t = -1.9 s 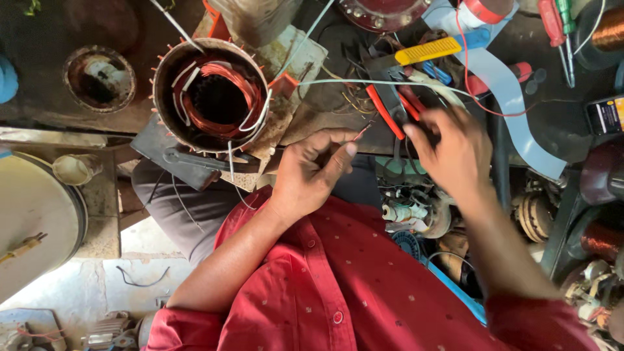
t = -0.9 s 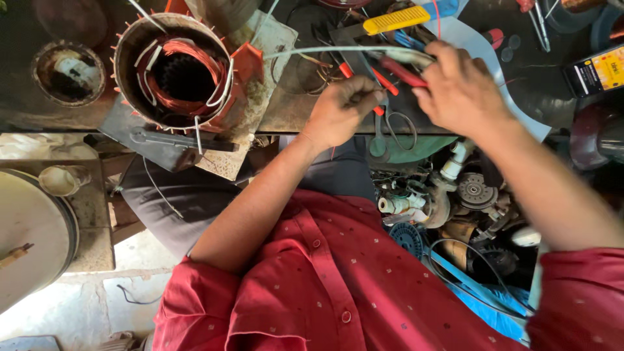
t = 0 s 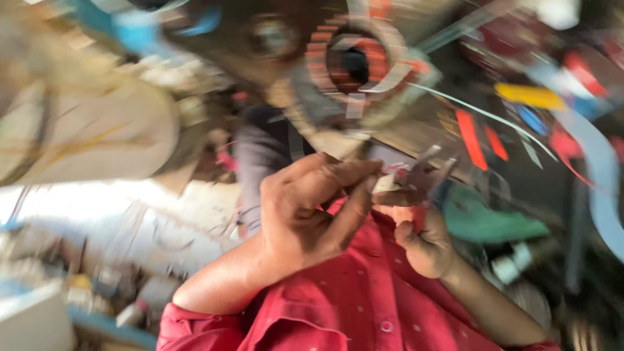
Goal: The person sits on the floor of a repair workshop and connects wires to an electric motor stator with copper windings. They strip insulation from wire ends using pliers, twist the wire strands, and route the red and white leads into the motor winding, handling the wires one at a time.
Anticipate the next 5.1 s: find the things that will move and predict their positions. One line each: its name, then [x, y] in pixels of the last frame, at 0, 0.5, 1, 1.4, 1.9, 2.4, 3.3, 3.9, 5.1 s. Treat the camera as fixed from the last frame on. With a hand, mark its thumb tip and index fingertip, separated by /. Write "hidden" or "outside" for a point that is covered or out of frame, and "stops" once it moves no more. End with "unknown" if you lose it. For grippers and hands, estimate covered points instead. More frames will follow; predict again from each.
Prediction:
pliers with red and white handles: [411, 185] [197, 204] [141, 220] [182, 208] [226, 177] [243, 181] [252, 182] [235, 176] [217, 155]
short red wire: [387, 169] [136, 243] [83, 248] [141, 233] [178, 191] [190, 185] [209, 191] [198, 184] [213, 199]
left hand: [366, 182]/[372, 163] [143, 253]/[133, 244] [90, 254]/[85, 250] [137, 240]/[144, 225] [170, 199]/[186, 185] [197, 191]/[181, 185] [207, 196]/[208, 198] [194, 190]/[202, 200] [216, 206]/[217, 217]
right hand: [404, 232]/[387, 204] [224, 237]/[202, 219] [165, 245]/[178, 234] [192, 226]/[187, 209] [233, 200]/[233, 179] [248, 206]/[244, 190] [249, 197]/[228, 176] [236, 203]/[218, 173] [221, 200]/[220, 190]

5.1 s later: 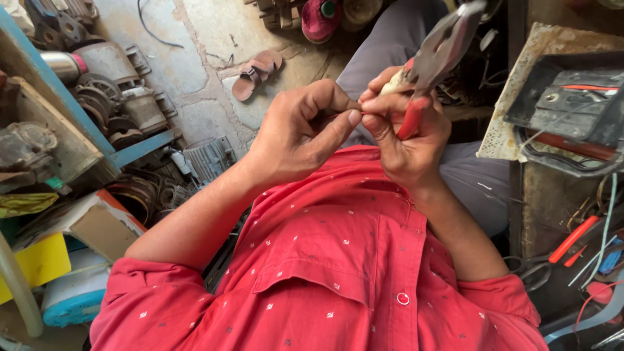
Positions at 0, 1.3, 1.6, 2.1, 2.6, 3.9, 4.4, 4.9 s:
pliers with red and white handles: [424, 73] [424, 54] [356, 103] [356, 97] [345, 79] [591, 180] [553, 279] [551, 275]
short red wire: [357, 107] [331, 102] [333, 70] [335, 73] [324, 62] [385, 123] [485, 175] [521, 267]
left hand: [354, 118]/[340, 128] [326, 107]/[321, 107] [324, 82]/[322, 66] [330, 90]/[329, 70] [326, 78]/[313, 71] [366, 131]/[366, 138] [469, 173]/[447, 183] [517, 276]/[500, 261]
right hand: [366, 119]/[370, 104] [398, 102]/[386, 81] [350, 142]/[341, 104] [340, 135]/[336, 122] [334, 112]/[333, 101] [470, 192]/[472, 186] [520, 276]/[527, 289] [521, 271]/[531, 270]

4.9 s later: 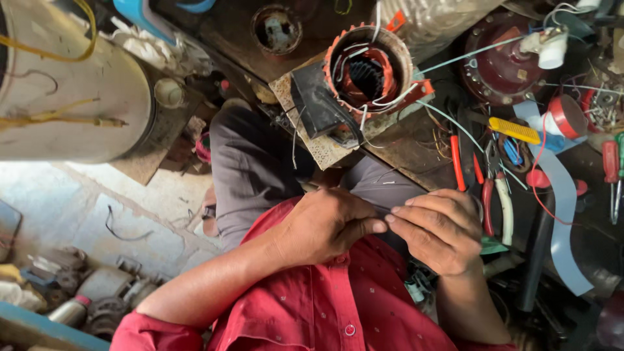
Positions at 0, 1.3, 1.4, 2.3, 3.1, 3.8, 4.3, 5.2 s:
short red wire: [387, 218] [498, 100] [495, 91] [385, 161] [373, 142] [361, 86] [349, 87] [356, 89]
left hand: [384, 230]/[373, 225] [205, 40]/[193, 66] [163, 46]/[151, 84] [292, 136]/[290, 118] [285, 132]/[281, 119] [289, 112]/[286, 106] [280, 128]/[274, 122] [242, 111]/[257, 110]
right hand: [397, 220]/[392, 215] [534, 153]/[542, 141] [535, 139]/[542, 129] [441, 184]/[452, 172] [418, 173]/[431, 154] [388, 91]/[394, 87] [379, 94]/[372, 80] [378, 97]/[377, 83]

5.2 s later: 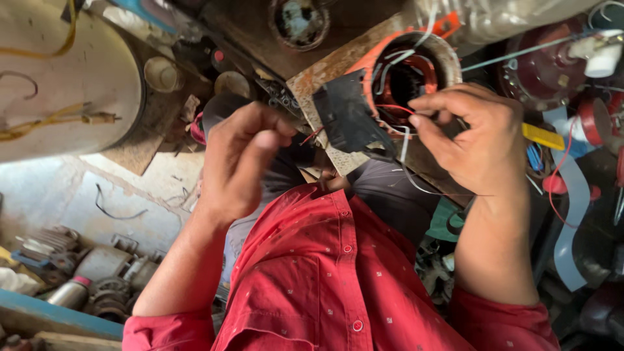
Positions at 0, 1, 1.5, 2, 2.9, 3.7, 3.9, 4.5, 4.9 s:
short red wire: [394, 107] outside [516, 251] [473, 238] [439, 200] [510, 223] [500, 229] [501, 243] [495, 250]
yellow and blue utility knife: [544, 137] [544, 137] [544, 137] [544, 137] [540, 145] [501, 246] [504, 247] [483, 265] [479, 271]
left hand: [274, 138]/[288, 133] [559, 220]/[609, 214] [507, 262]/[501, 262] [462, 241]/[447, 243] [435, 203]/[437, 199] [502, 225]/[502, 225] [499, 228]/[497, 231] [487, 239]/[503, 235] [478, 240]/[500, 243]
right hand: [417, 117]/[419, 104] outside [516, 255]/[522, 250] [582, 272]/[575, 271] [510, 164]/[519, 162] [508, 231]/[535, 208] [496, 236]/[525, 211] [514, 264]/[523, 221] [513, 263]/[530, 230]

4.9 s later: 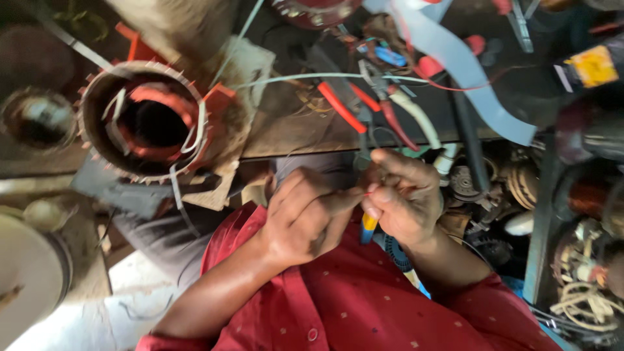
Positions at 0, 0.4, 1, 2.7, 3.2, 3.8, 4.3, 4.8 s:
short red wire: [365, 193] [355, 189] [324, 172] [316, 199] [322, 192] [332, 206] [321, 210] [399, 228]
yellow and blue utility knife: [371, 218] [372, 230] [420, 202] [386, 89] stops
long white insulation sleeve: [312, 76] [312, 76] [312, 76] [312, 76] [312, 76] [324, 69] [316, 90] [392, 109]
left hand: [348, 192]/[350, 192] [344, 185]/[344, 188] [318, 177]/[315, 174] [311, 202]/[307, 191] [316, 194]/[311, 185] [321, 206]/[320, 200] [313, 218]/[311, 210] [387, 232]/[392, 227]
right hand: [395, 189]/[391, 147] [372, 209]/[357, 183] [457, 178]/[456, 166] unknown

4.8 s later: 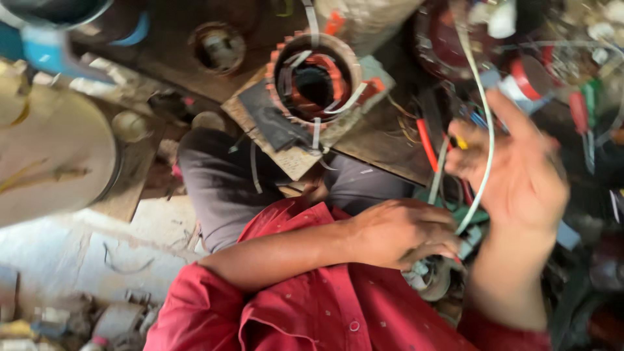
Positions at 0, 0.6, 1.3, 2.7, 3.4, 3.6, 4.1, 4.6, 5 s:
short red wire: [456, 259] [417, 207] [433, 175] [487, 226] [459, 213] [448, 214] [423, 182] [422, 203] [423, 203]
long white insulation sleeve: [489, 156] [468, 185] [525, 193] [535, 220] [482, 224] [464, 223] [498, 199] [485, 202] [483, 203]
left hand: [442, 259]/[449, 256] [405, 208]/[408, 201] [441, 182]/[442, 175] [468, 220]/[476, 211] [431, 219]/[449, 206] [420, 219]/[440, 206] [410, 193]/[412, 177] [404, 210]/[413, 195] [403, 211]/[411, 196]
right hand: [558, 144]/[510, 101] [531, 114]/[540, 103] [538, 202]/[543, 194] [518, 228]/[524, 232] [483, 212]/[490, 208] [470, 221]/[476, 209] [514, 200]/[518, 196] [460, 206]/[472, 195] [452, 205]/[463, 196]

